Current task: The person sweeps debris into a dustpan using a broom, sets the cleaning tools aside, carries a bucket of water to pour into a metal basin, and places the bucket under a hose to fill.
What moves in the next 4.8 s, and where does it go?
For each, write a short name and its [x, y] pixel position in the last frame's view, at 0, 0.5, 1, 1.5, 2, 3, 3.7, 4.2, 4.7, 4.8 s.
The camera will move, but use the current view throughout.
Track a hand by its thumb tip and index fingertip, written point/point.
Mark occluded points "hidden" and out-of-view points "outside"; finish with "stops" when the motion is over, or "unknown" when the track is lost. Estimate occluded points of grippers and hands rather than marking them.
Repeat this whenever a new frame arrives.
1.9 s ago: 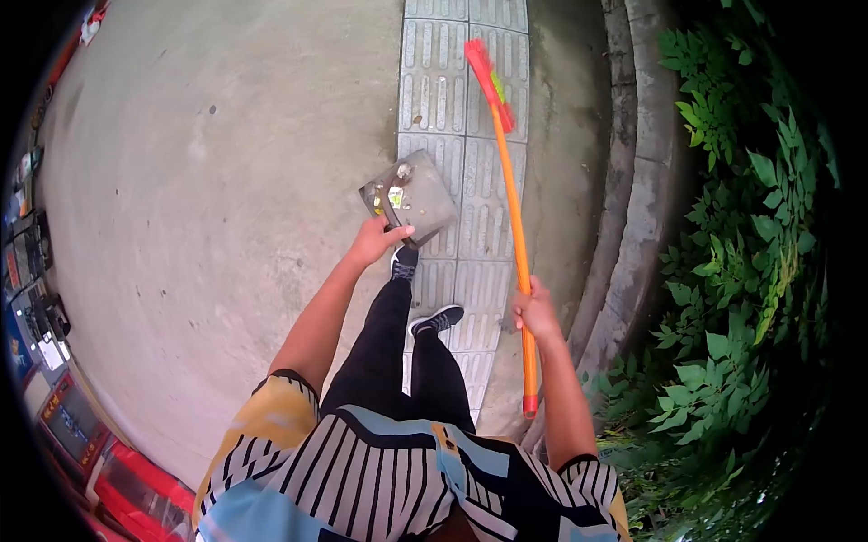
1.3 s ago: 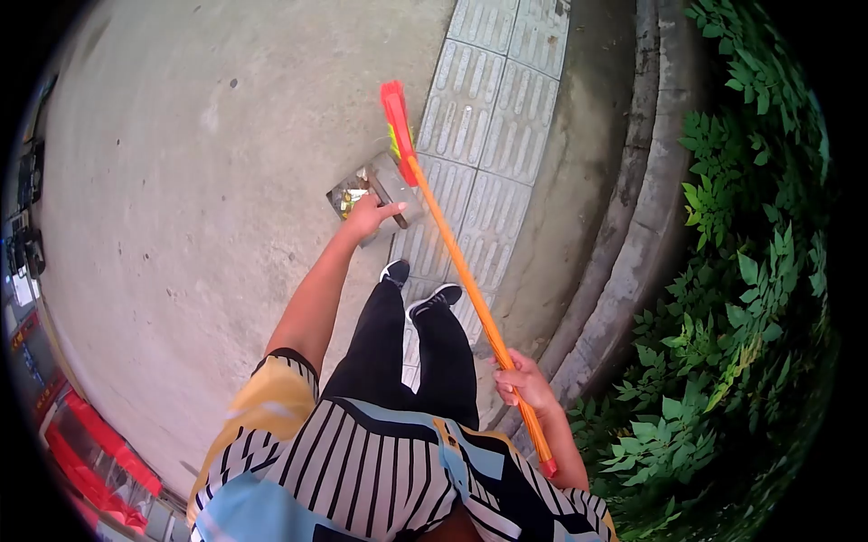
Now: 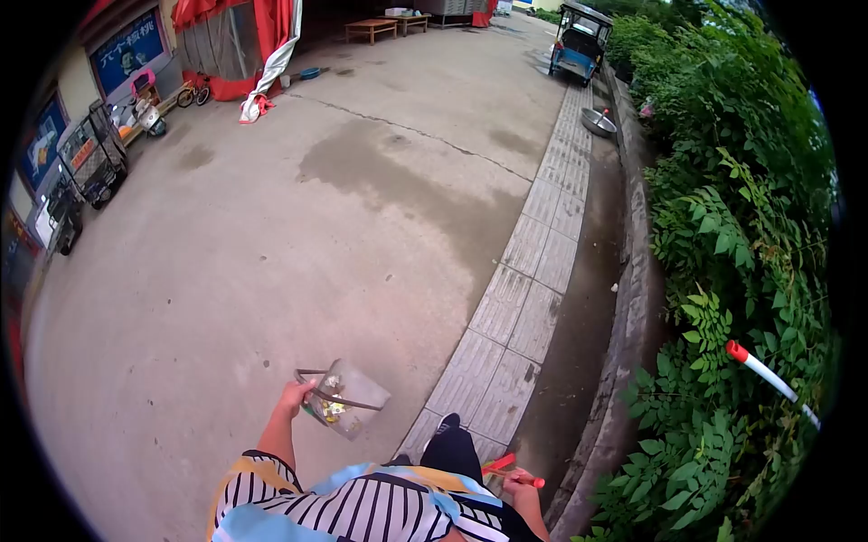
red broom with orange handle: [507, 472] [530, 304] [520, 203] [534, 131] [536, 107] [560, 62] [583, 54] [598, 57] [617, 62] [619, 63]
long-handled metal dustpan: [340, 397] [353, 277] [376, 164] [432, 93] [470, 72] [511, 54] [552, 48] [581, 50] [605, 57] [607, 59]
left hand: [314, 381]/[308, 391] [309, 261]/[312, 269] [357, 151]/[357, 152] [411, 83]/[412, 85] [455, 60]/[456, 61] [504, 47]/[504, 47] [546, 43]/[545, 43] [581, 49]/[580, 49] [604, 56]/[604, 56] [608, 58]/[607, 59]
right hand: [517, 471]/[521, 476] [534, 282]/[536, 281] [526, 191]/[528, 190] [532, 133]/[532, 131] [540, 106]/[540, 105] [563, 63]/[562, 63] [582, 56]/[583, 56] [595, 57]/[596, 57] [614, 63]/[614, 63] [616, 64]/[617, 65]

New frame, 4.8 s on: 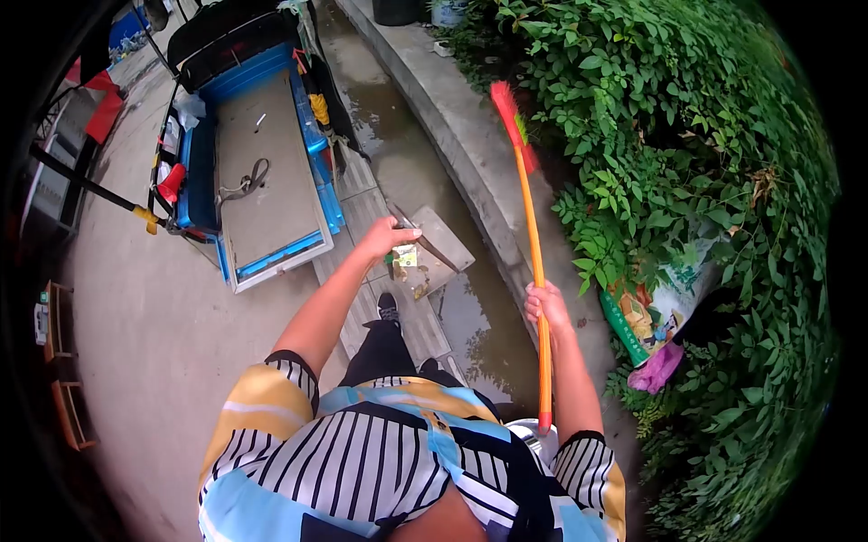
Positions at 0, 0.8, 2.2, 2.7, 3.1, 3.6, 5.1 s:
red broom with orange handle: [530, 217] [483, 71] [435, 11] [432, 12] [431, 15] [450, 37] hidden
long-handled metal dustpan: [427, 252] [429, 98] outside outside outside outside hidden
left hand: [420, 234]/[413, 233] [429, 87]/[425, 91] outside outside outside outside unknown
right hand: [531, 289]/[535, 289] [498, 121]/[500, 122] [452, 32]/[451, 33] [442, 18]/[442, 20] [441, 22]/[441, 24] [455, 53]/[457, 57] unknown

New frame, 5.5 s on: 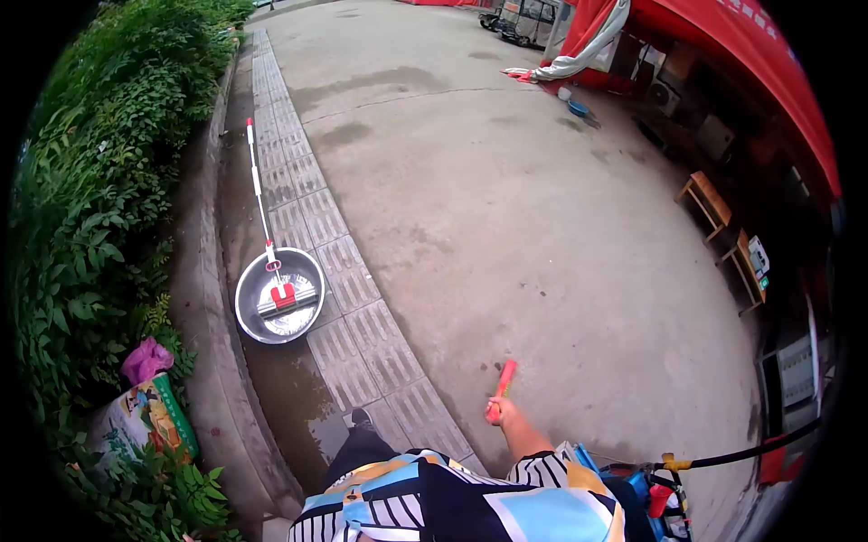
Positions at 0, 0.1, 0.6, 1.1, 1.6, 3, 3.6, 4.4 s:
red broom with orange handle: [500, 392] [500, 375] [521, 305] [552, 163] [531, 92] [508, 50] [498, 27] [503, 28]
long-handled metal dustpan: hidden [256, 474] [350, 154] [411, 118] [419, 104] [447, 34] [446, 31] [462, 23]
left hand: [177, 505]/[190, 516] [175, 455]/[187, 470] [307, 120]/[304, 131] [374, 92]/[375, 98] [393, 86]/[394, 90] [435, 27]/[437, 28] [434, 24]/[436, 24] [450, 14]/[453, 15]
right hand: [492, 393]/[493, 394] [496, 382]/[498, 383] [524, 299]/[526, 301] [541, 166]/[543, 166] [528, 93]/[530, 94] [508, 51]/[506, 50] [505, 28]/[505, 27] [505, 27]/[506, 28]

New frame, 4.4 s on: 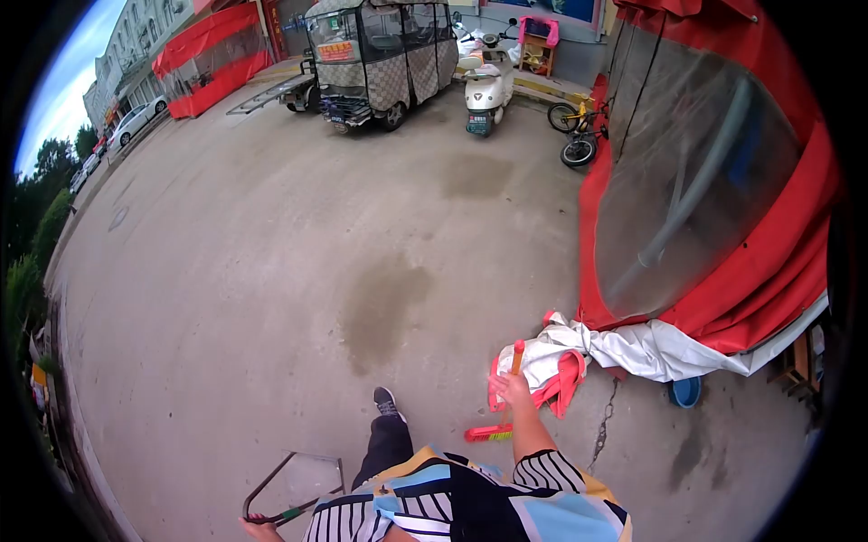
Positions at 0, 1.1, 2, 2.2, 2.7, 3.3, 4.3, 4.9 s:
red broom with orange handle: [510, 404] [511, 142] [477, 108] [443, 95] [351, 83] [281, 95] [213, 112] [206, 113]
long-handled metal dustpan: [306, 486] [394, 142] [383, 128] [372, 133] [337, 132] [281, 133] [194, 157] [178, 150]
left hand: [237, 514]/[248, 514] [350, 137]/[354, 141] [358, 128]/[363, 129] [352, 133]/[357, 134] [317, 134]/[319, 134] [272, 132]/[274, 132] [181, 159]/[185, 158] [166, 153]/[169, 152]
right hand: [505, 371]/[509, 367] [524, 133]/[525, 137] [472, 101]/[475, 105] [436, 91]/[439, 93] [355, 76]/[356, 78] [279, 90]/[281, 91] [213, 108]/[214, 108] [208, 109]/[209, 109]

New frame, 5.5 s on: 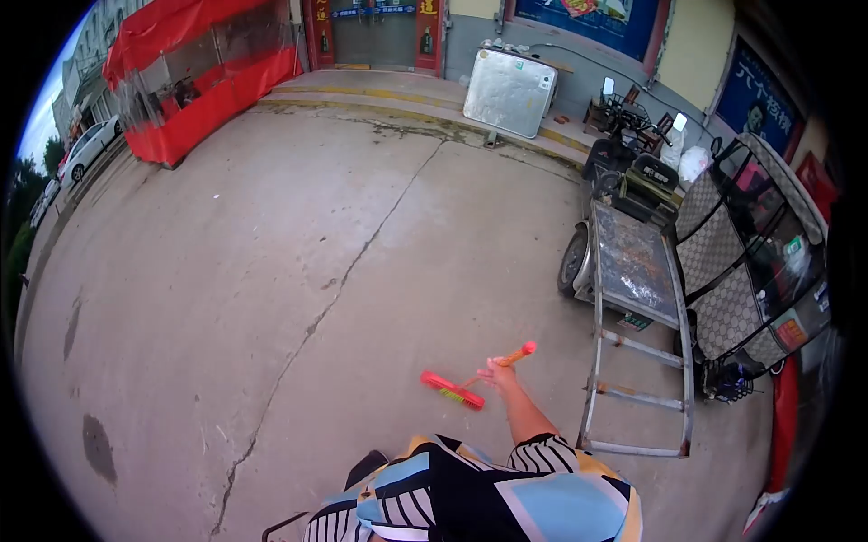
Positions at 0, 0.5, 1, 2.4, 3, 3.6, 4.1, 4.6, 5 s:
red broom with orange handle: [481, 375] [473, 282] [488, 188] [561, 80] [591, 70] [610, 54] [637, 62] [651, 67] [661, 72]
long-handled metal dustpan: [287, 526] [284, 299] [353, 150] [545, 62] [585, 56] [601, 60] [621, 52] [639, 68] [652, 81]
left hand: [263, 527]/[275, 528] [232, 296]/[244, 300] [338, 134]/[337, 139] [544, 58]/[542, 59] [587, 50]/[585, 52] [605, 55]/[603, 57] [619, 43]/[617, 44] unknown
right hand: [487, 359]/[491, 361] [480, 264]/[484, 268] [501, 176]/[504, 180] [562, 79]/[563, 80] [594, 69]/[594, 70] [617, 49]/[618, 50] [648, 53]/[649, 54] unknown

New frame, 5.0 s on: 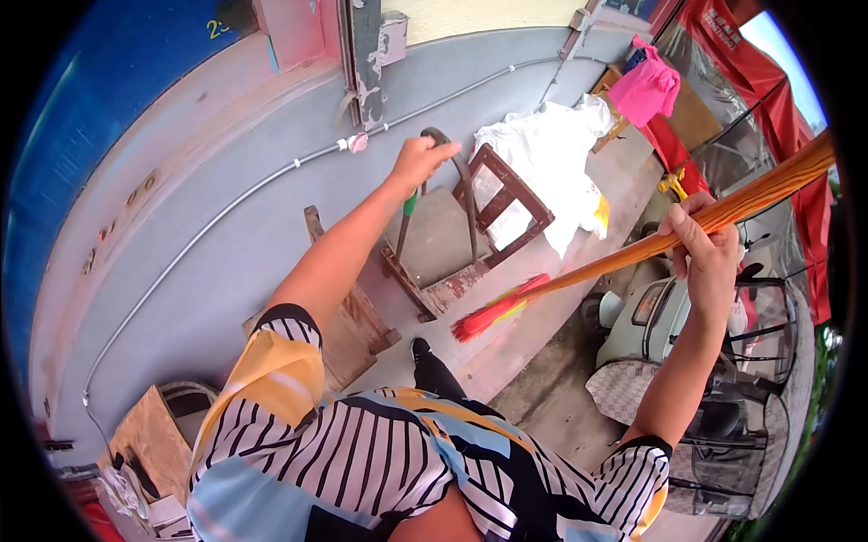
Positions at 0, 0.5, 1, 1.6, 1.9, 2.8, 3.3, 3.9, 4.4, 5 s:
red broom with orange handle: [597, 268] [530, 131] [449, 120] hidden hidden hidden hidden hidden hidden hidden
long-handled metal dustpan: [437, 230] [430, 211] [390, 239] hidden hidden hidden hidden hidden hidden hidden
left hand: [455, 147]/[440, 159] [431, 183]/[420, 174] [372, 232]/[360, 205] [296, 482]/[286, 478] outside outside outside outside outside outside
right hand: [682, 202]/[682, 217] [542, 90]/[550, 91] [464, 107]/[464, 103] [199, 413]/[183, 408] [213, 515]/[210, 514] outside outside outside outside outside

